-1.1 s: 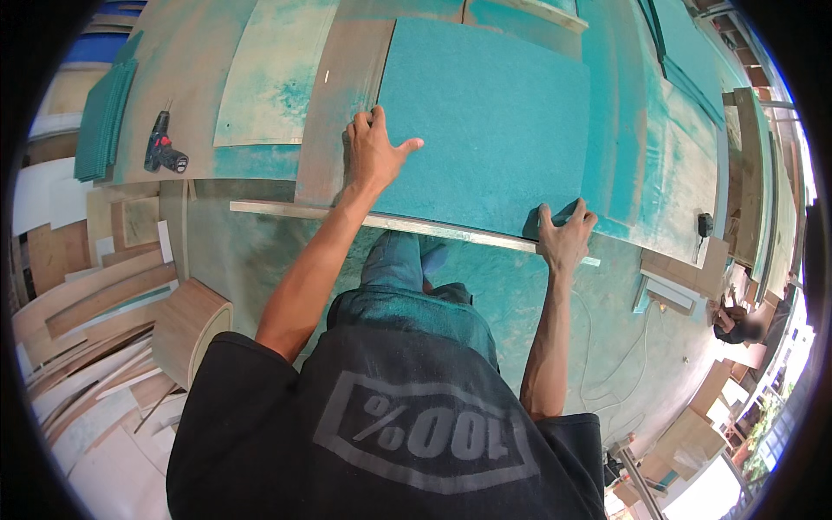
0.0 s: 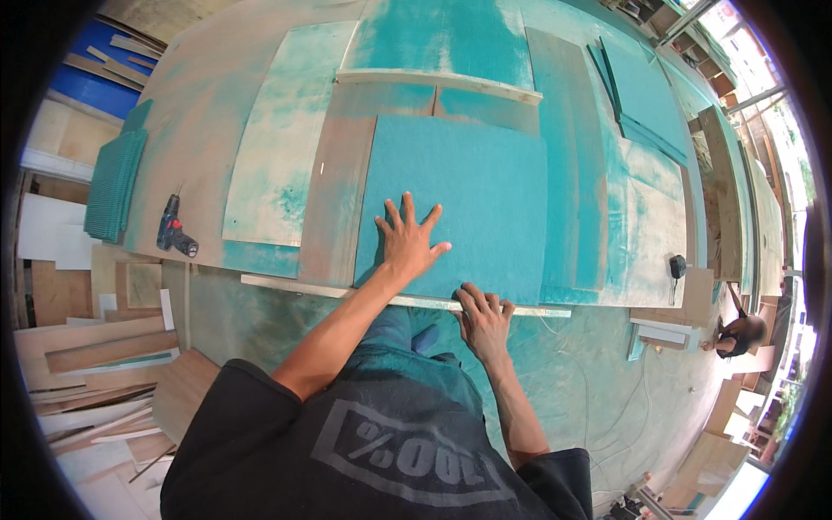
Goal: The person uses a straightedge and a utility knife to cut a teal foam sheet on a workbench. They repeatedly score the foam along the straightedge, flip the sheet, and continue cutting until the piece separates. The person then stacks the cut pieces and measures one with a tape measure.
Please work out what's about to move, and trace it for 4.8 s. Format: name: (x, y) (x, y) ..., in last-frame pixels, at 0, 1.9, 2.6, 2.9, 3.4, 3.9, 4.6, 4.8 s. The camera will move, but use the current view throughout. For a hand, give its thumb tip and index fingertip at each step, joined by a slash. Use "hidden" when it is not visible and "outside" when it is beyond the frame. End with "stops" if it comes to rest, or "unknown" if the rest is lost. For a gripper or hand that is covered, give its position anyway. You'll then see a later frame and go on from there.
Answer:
teal sheet: (458, 205) (465, 94) (456, 225) (455, 221) (457, 224) stops
wooden sled with straightedge fence: (406, 300) (427, 158) (405, 320) stops
left hand: (447, 247)/(437, 206) (462, 120)/(447, 93) (450, 261)/(436, 222) (435, 251)/(411, 212) (401, 237)/(359, 221) (405, 238)/(361, 221) (398, 247)/(358, 231) (406, 241)/(379, 216)
right hand: (457, 313)/(461, 293) (470, 174)/(476, 164) (453, 328)/(460, 317) (488, 307)/(509, 296) (521, 280)/(549, 281) (526, 279)/(557, 278) (523, 282)/(548, 285) (522, 283)/(551, 283)

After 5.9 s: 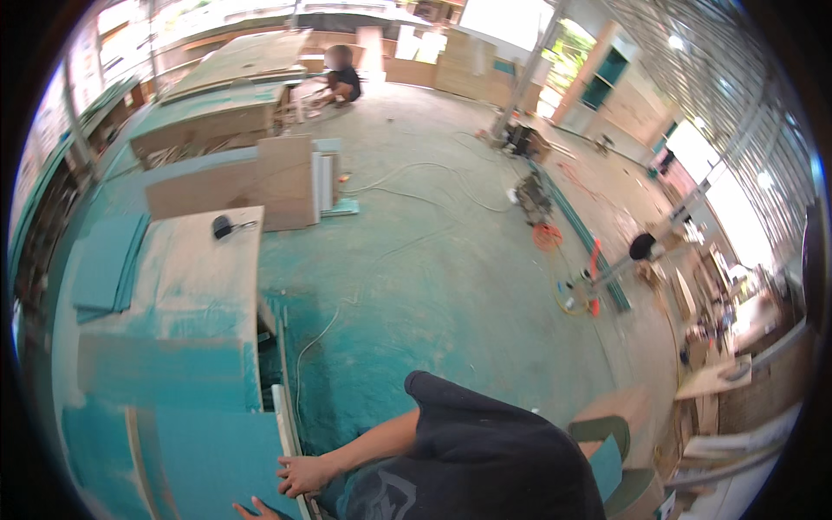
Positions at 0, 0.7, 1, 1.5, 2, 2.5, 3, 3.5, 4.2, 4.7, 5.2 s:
teal sheet: (218, 461) (215, 428) (213, 433) (213, 432) (238, 423) (230, 424) (220, 461) (207, 466) (185, 461) (163, 464) (149, 466)
wooden sled with straightedge fence: (293, 461) (281, 447) (281, 445) (283, 445) (282, 437) (281, 438) (289, 461) (275, 468) (248, 476) (229, 499) (210, 504)
left hand: (258, 498)/(237, 505) (254, 497)/(238, 507) (252, 496)/(234, 504) (255, 495)/(235, 503) (257, 493)/(236, 499) (254, 494)/(237, 504) (256, 495)/(238, 505) (239, 496)/(220, 503) (213, 491)/(196, 496) (190, 480)/(174, 485) (172, 475)/(158, 481)
right hand: (309, 498)/(296, 493) (297, 497)/(284, 495) (297, 496)/(285, 495) (298, 495)/(288, 494) (298, 494)/(286, 492) (297, 495)/(285, 493) (305, 495)/(295, 490) (288, 495)/(275, 490) (253, 488)/(245, 486) (231, 485)/(219, 481) (206, 482)/(196, 476)

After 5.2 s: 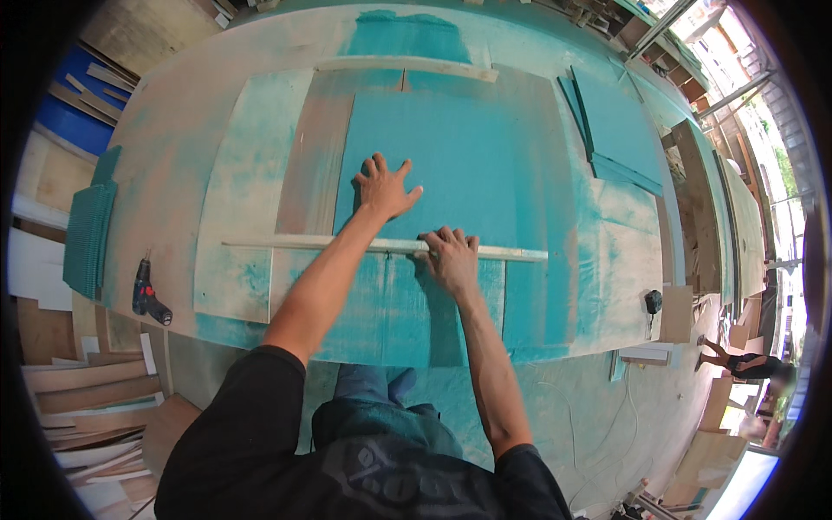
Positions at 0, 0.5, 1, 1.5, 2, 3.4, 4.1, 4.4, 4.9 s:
teal sheet: (432, 162) (426, 117) (429, 85) (427, 185) (421, 298) (424, 301) (424, 294) (424, 256) (429, 156)
wooden sled with straightedge fence: (387, 244) (392, 185) (394, 141) (384, 271) (376, 382) (374, 390) (379, 392) (379, 353) (390, 236)
left hand: (417, 189)/(404, 160) (423, 139)/(409, 116) (423, 105)/(412, 85) (418, 216)/(404, 184) (410, 328)/(397, 291) (363, 327)/(327, 311) (412, 323)/(401, 289) (413, 281)/(401, 248) (420, 175)/(409, 150)
right hand: (419, 251)/(426, 237) (426, 190)/(428, 178) (429, 148)/(432, 140) (418, 282)/(426, 269) (413, 391)/(418, 379) (489, 369)/(521, 359) (420, 398)/(418, 379) (424, 360)/(421, 340) (422, 243)/(428, 230)

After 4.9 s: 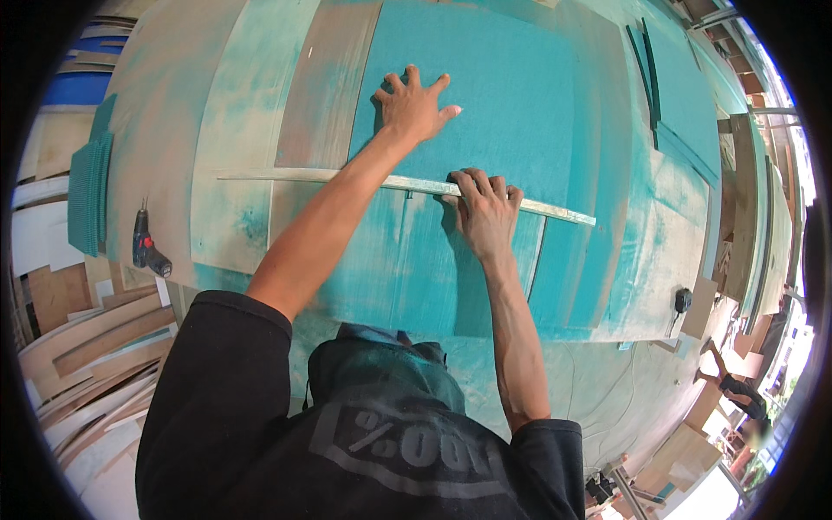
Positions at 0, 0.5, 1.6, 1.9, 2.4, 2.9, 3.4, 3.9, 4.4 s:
teal sheet: (468, 88) (479, 16) (449, 240) (448, 249) (453, 237) (453, 237) (453, 243) (456, 250) (453, 240)
wooden sled with straightedge fence: (411, 183) (425, 72) (378, 353) (378, 355) (376, 359) (376, 359) (376, 359) (376, 359) (381, 348)
left hand: (454, 109)/(443, 78) (467, 30)/(455, 8) (433, 270)/(423, 232) (432, 274)/(422, 234) (382, 248)/(339, 229) (386, 249)/(344, 234) (383, 260)/(338, 240) (390, 253)/(358, 226) (429, 269)/(417, 226)
right hand: (449, 194)/(458, 179) (468, 88)/(473, 76) (428, 350)/(433, 340) (427, 352)/(434, 339) (506, 318)/(542, 314) (511, 318)/(551, 316) (512, 326)/(544, 327) (500, 333)/(535, 322) (428, 348)/(429, 330)

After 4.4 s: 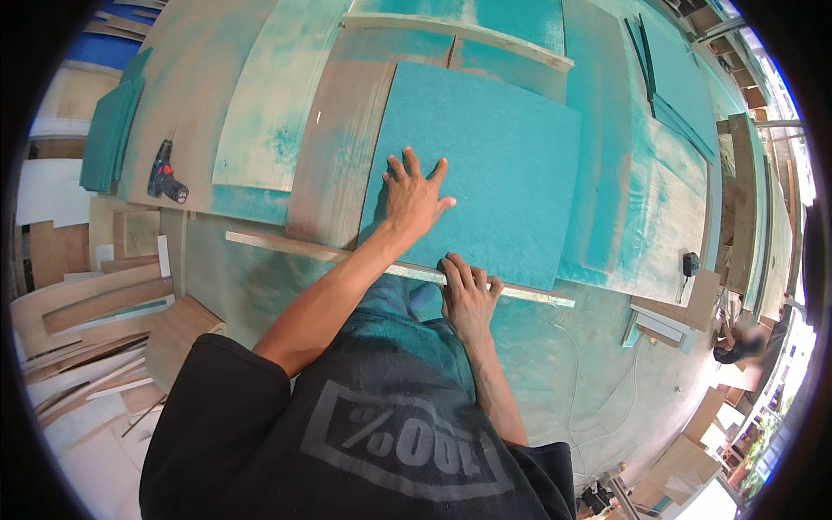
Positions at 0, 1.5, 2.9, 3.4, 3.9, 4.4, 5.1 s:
teal sheet: (476, 172) outside (477, 177) stops
wooden sled with straightedge fence: (400, 269) (457, 27) (396, 268) stops
left hand: (451, 201)/(442, 159) (489, 6)/outside (444, 200)/(430, 159) (409, 180)/(378, 168) (410, 181)/(374, 162) (407, 185)/(375, 169) (451, 201)/(446, 162)
right hand: (446, 285)/(449, 261) (494, 45)/(499, 38) (441, 286)/(458, 271) (545, 255)/(562, 263) (549, 257)/(568, 262) (547, 260)/(565, 264) (438, 282)/(445, 266)

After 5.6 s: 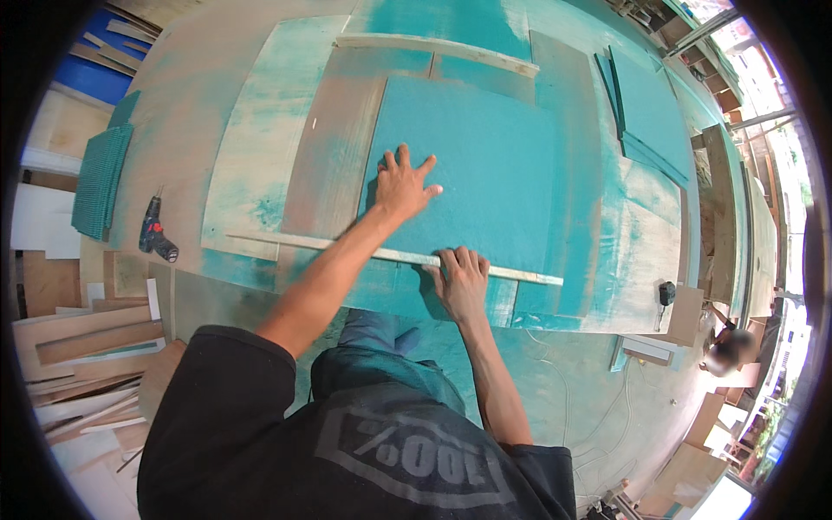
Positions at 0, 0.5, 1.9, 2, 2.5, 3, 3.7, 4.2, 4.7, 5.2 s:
teal sheet: (463, 172) (470, 106) (461, 182) (455, 209) (452, 243) (450, 239) (454, 238) (459, 238) (455, 242) (457, 225)
wooden sled with straightedge fence: (397, 256) (412, 169) (390, 270) (385, 300) (381, 332) (375, 334) (375, 334) (375, 334) (375, 334) (384, 320)
left hand: (438, 191)/(432, 158) (451, 119)/(444, 94) (436, 206)/(431, 172) (431, 231)/(425, 196) (425, 265)/(418, 229) (386, 264)/(351, 244) (389, 261)/(354, 242) (386, 269)/(352, 249) (405, 274)/(395, 242) (420, 271)/(414, 235)
right hand: (428, 267)/(443, 257) (441, 177)/(456, 170) (426, 282)/(440, 271) (421, 310)/(435, 299) (416, 343)/(432, 331) (518, 314)/(539, 312) (524, 315)/(546, 312) (524, 319)/(542, 316) (491, 330)/(520, 312) (418, 332)/(426, 315)

